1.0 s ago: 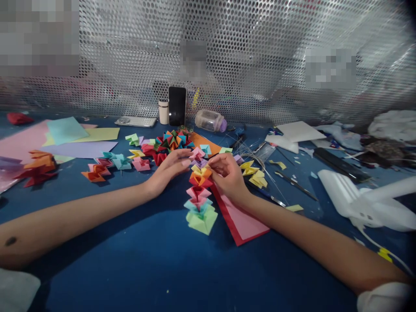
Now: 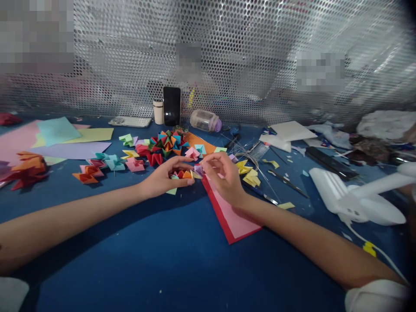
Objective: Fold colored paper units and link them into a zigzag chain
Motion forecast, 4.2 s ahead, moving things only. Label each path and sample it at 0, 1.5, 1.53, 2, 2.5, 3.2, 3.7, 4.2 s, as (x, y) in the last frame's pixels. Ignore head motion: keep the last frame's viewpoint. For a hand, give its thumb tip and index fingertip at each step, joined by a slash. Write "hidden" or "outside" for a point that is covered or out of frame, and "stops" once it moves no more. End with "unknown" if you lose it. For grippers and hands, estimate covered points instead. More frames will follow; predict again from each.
long rainbow paper chain: (184, 175) (189, 188) (189, 188) (181, 186) (178, 183) (179, 184) (184, 180) (181, 182)
left hand: (193, 183)/(194, 162) (187, 197)/(189, 187) (187, 196)/(190, 187) (180, 197)/(193, 176) (153, 193)/(168, 168) (166, 201)/(168, 177) (163, 198)/(164, 174) (164, 198)/(163, 184)
right hand: (202, 166)/(205, 163) (200, 193)/(201, 182) (200, 193)/(201, 182) (201, 193)/(202, 180) (205, 195)/(198, 173) (190, 194)/(188, 172) (202, 198)/(200, 175) (201, 206)/(199, 189)

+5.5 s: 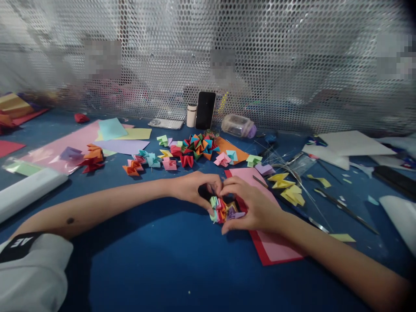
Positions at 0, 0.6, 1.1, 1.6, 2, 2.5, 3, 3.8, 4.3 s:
long rainbow paper chain: (223, 211) (217, 201) (217, 200) (218, 203) stops
short orange, pink and blue paper chain: (135, 164) (135, 164) (175, 179) (177, 178) (177, 178) (181, 169) (187, 164) (241, 177) (240, 177)
red folded paper unit: (92, 165) (129, 168) (159, 171) (157, 189) stops
orange folded paper unit: (94, 153) (137, 158) (169, 161) (176, 159) (170, 161) hidden hidden hidden (175, 166)
purple folded paper unit: (71, 153) hidden hidden (166, 159) (165, 160) (162, 162) stops
light blue folded paper unit: (153, 160) (153, 160) (187, 177) (193, 183) (193, 183) (193, 183) (193, 183) (190, 186) (173, 177)
pink folded paper unit: (169, 164) (169, 164) (199, 175) (211, 181) stops
yellow folded paper unit: (165, 154) (165, 154) (183, 159) (190, 158) stops
right hand: (223, 233)/(218, 196) (222, 224)/(216, 196) (223, 223)/(216, 197) (228, 235)/(216, 202) (256, 199)/(234, 175) (261, 171)/(242, 172) (203, 174)/(203, 150) (244, 177)/(261, 188) (237, 182)/(234, 168)

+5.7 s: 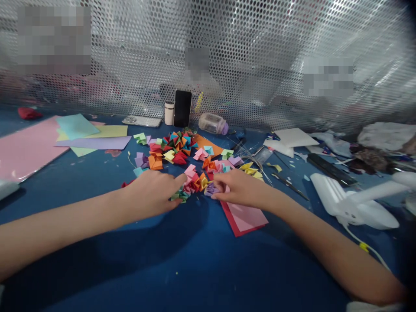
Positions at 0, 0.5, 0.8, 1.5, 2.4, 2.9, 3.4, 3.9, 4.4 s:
long rainbow paper chain: (196, 185) (194, 183) (195, 184) (188, 179) (192, 178) stops
red folded paper unit: (155, 149) (155, 149) (155, 149) hidden (177, 153) (199, 210) (202, 224) (207, 207) (204, 204)
left hand: (177, 197)/(181, 181) (165, 201)/(170, 187) (170, 199)/(177, 194) unknown
right hand: (214, 197)/(225, 192) (218, 193)/(221, 187) (208, 195)/(213, 191) (208, 194)/(204, 186) (211, 177)/(211, 166) (203, 218)/(205, 212) (203, 235)/(206, 222) (203, 216)/(204, 210) (202, 214)/(202, 202)

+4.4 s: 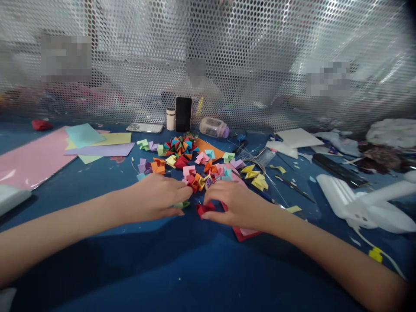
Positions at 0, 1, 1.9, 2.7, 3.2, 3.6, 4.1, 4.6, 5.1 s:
long rainbow paper chain: (194, 183) (186, 187) (184, 190) (176, 188) (179, 188) (180, 189) (181, 191) (183, 193) (185, 192)
red folded paper unit: (205, 209) (210, 205) (209, 203) (205, 198) (214, 190) (212, 209) (214, 209) (216, 206) (217, 197)
left hand: (180, 209)/(179, 201) (190, 224)/(191, 211) (192, 221)/(193, 210) (188, 205)/(193, 193) (186, 210)/(197, 201) (188, 211)/(197, 200) (196, 220)/(198, 205) (195, 213)/(193, 201) (195, 202)/(195, 196)
right hand: (203, 219)/(203, 207) (214, 212)/(209, 209) (209, 213)/(207, 205) (206, 205)/(204, 201) (215, 196)/(208, 191) (212, 217)/(197, 205) (215, 216)/(201, 211) (217, 210)/(204, 207) (202, 197)/(206, 204)

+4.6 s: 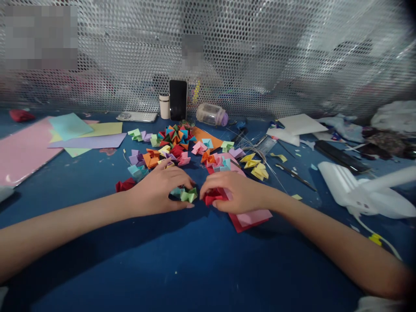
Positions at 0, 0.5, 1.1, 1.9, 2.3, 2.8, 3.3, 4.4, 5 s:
long rainbow paper chain: (177, 185) (180, 185) (181, 188) (180, 186) (179, 184) (178, 185) (178, 194) stops
red folded paper unit: (213, 198) (215, 189) (213, 190) hidden hidden hidden hidden (216, 183) (213, 183)
left hand: (191, 206)/(189, 193) (191, 194)/(190, 188) (192, 203)/(197, 180) (190, 197)/(196, 181) (192, 204)/(194, 180) (195, 207)/(194, 182) (189, 212)/(192, 193) (192, 217)/(193, 193) (198, 217)/(195, 191)
right hand: (215, 202)/(201, 200) (198, 189)/(203, 196) (201, 189)/(199, 192) (203, 189)/(199, 188) (204, 191)/(205, 194) (203, 194)/(203, 194) (199, 205)/(195, 205) (219, 189)/(207, 180) (214, 186)/(209, 186)

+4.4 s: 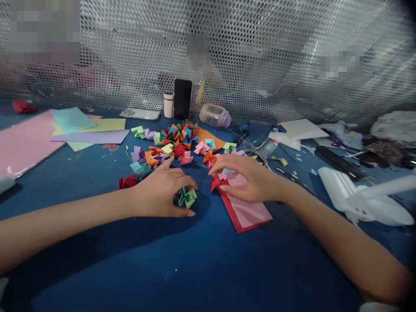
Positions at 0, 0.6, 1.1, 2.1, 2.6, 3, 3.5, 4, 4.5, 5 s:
red folded paper unit: (218, 183) (214, 184) (209, 182) (195, 194) (208, 198) (205, 176) (200, 174) stops
left hand: (194, 216)/(195, 192) (200, 216)/(197, 190) (200, 217)/(196, 190) (200, 218)/(192, 190) (199, 213)/(192, 190) (194, 212)/(195, 187) (192, 208)/(199, 183) (191, 206)/(197, 189) (182, 201)/(194, 185) (196, 207)/(194, 186)
right hand: (221, 189)/(210, 180) (216, 186)/(211, 186) (211, 186)/(213, 184) (198, 199)/(197, 199) (209, 198)/(208, 201) (214, 175)/(210, 171) (199, 197)/(207, 182) (197, 200)/(200, 183) (204, 194)/(206, 178) (206, 187)/(209, 179)

